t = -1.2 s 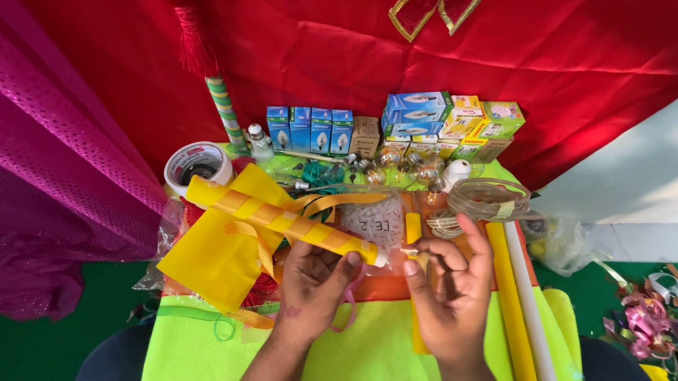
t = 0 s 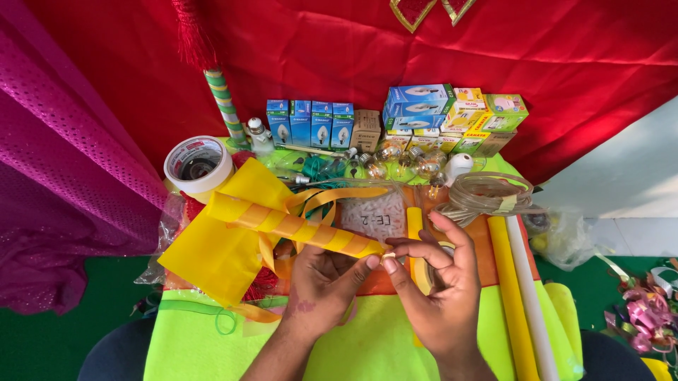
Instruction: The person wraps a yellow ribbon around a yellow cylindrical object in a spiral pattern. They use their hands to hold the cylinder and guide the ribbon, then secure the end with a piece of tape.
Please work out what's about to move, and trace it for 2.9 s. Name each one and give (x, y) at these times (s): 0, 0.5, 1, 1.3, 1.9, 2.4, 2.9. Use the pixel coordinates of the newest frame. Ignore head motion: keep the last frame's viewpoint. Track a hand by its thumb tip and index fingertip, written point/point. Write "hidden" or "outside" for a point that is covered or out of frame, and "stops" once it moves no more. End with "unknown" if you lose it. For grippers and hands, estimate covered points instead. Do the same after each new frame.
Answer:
yellow ribbon-wrapped cylinder: (299, 230) (297, 235) (298, 239) (305, 224) (315, 209) (347, 192) (362, 191)
left hand: (378, 261)/(369, 247) (382, 262)/(381, 250) (382, 266)/(379, 250) (385, 273)/(376, 251) (378, 265)/(380, 253) (378, 268)/(385, 245) (367, 259)/(376, 234)
right hand: (388, 262)/(431, 217) (388, 263)/(438, 219) (391, 263)/(442, 213) (392, 263)/(439, 213) (391, 265)/(429, 214) (386, 269)/(412, 216) (389, 264)/(397, 228)

